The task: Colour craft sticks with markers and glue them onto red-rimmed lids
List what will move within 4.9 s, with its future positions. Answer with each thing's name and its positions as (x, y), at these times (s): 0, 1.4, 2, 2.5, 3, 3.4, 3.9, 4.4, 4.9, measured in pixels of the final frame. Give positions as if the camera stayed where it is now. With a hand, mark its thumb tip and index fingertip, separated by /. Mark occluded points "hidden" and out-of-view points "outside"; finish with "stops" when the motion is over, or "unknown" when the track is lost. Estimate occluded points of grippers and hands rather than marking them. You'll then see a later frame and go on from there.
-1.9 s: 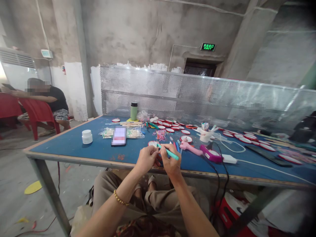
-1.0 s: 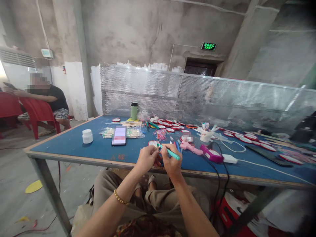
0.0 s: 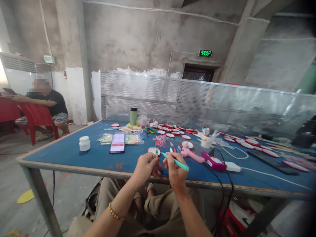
teal marker: (176, 162) (189, 157) (179, 144) (169, 151) (171, 153) (172, 150) (171, 148) (170, 147) (169, 146)
striped craft stick: (157, 153) (162, 151) (160, 148) (158, 147) (159, 147) (159, 147) (159, 148) (162, 149) (156, 145)
red-rimmed white lid: (153, 151) (153, 151) (153, 151) (153, 151) (153, 151) (153, 151) (153, 151) (153, 151) (145, 146)
white marker: hidden (173, 154) (173, 154) (170, 150) (172, 152) (173, 150) (171, 147) stops
red marker: hidden (176, 155) (176, 155) (173, 150) (175, 153) (176, 150) stops
right hand: (169, 154)/(166, 156) (187, 164)/(186, 150) (182, 152)/(178, 145) (171, 152)/(171, 154) (173, 156)/(174, 159) (174, 154)/(175, 154) (170, 148)/(172, 151) (155, 154)/(155, 146) (148, 147)/(149, 142)

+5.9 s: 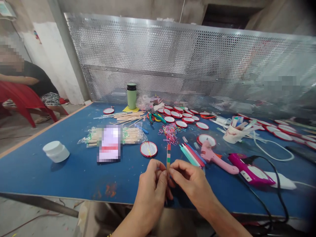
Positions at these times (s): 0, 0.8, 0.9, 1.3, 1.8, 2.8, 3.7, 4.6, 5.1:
left hand: (166, 171)/(166, 175) (165, 183)/(168, 185) (164, 183)/(168, 186) (163, 183)/(170, 173) (169, 187)/(172, 170) (170, 193)/(173, 165) (173, 198)/(174, 171) (173, 185)/(178, 174) (177, 192)/(180, 176)
right hand: (169, 168)/(172, 178) (171, 163)/(173, 169) (171, 163)/(175, 171) (178, 174)/(172, 171) (177, 178)/(173, 180) (178, 179)/(171, 174) (181, 180)/(174, 174) (183, 177)/(175, 171) (234, 166)/(228, 160)

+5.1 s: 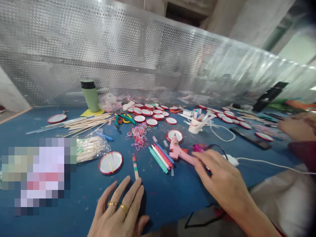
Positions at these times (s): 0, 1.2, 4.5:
pink glue gun: (182, 154) (189, 143) (170, 172)
left hand: (142, 209)/(144, 187) (147, 230)/(146, 192) (150, 229)/(144, 190)
right hand: (194, 161)/(190, 155) (194, 149)/(191, 142) (160, 184)/(155, 182)

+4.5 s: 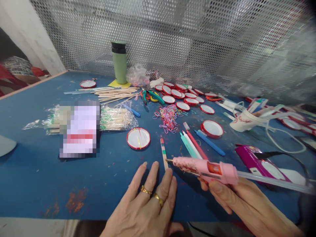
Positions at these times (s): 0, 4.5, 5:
pink glue gun: (207, 169) (229, 142) (218, 143)
left hand: (183, 224)/(177, 180) (169, 216)/(169, 212) (146, 218)/(147, 206)
right hand: (204, 183)/(191, 177) (236, 146)/(232, 141) (218, 149)/(218, 145)

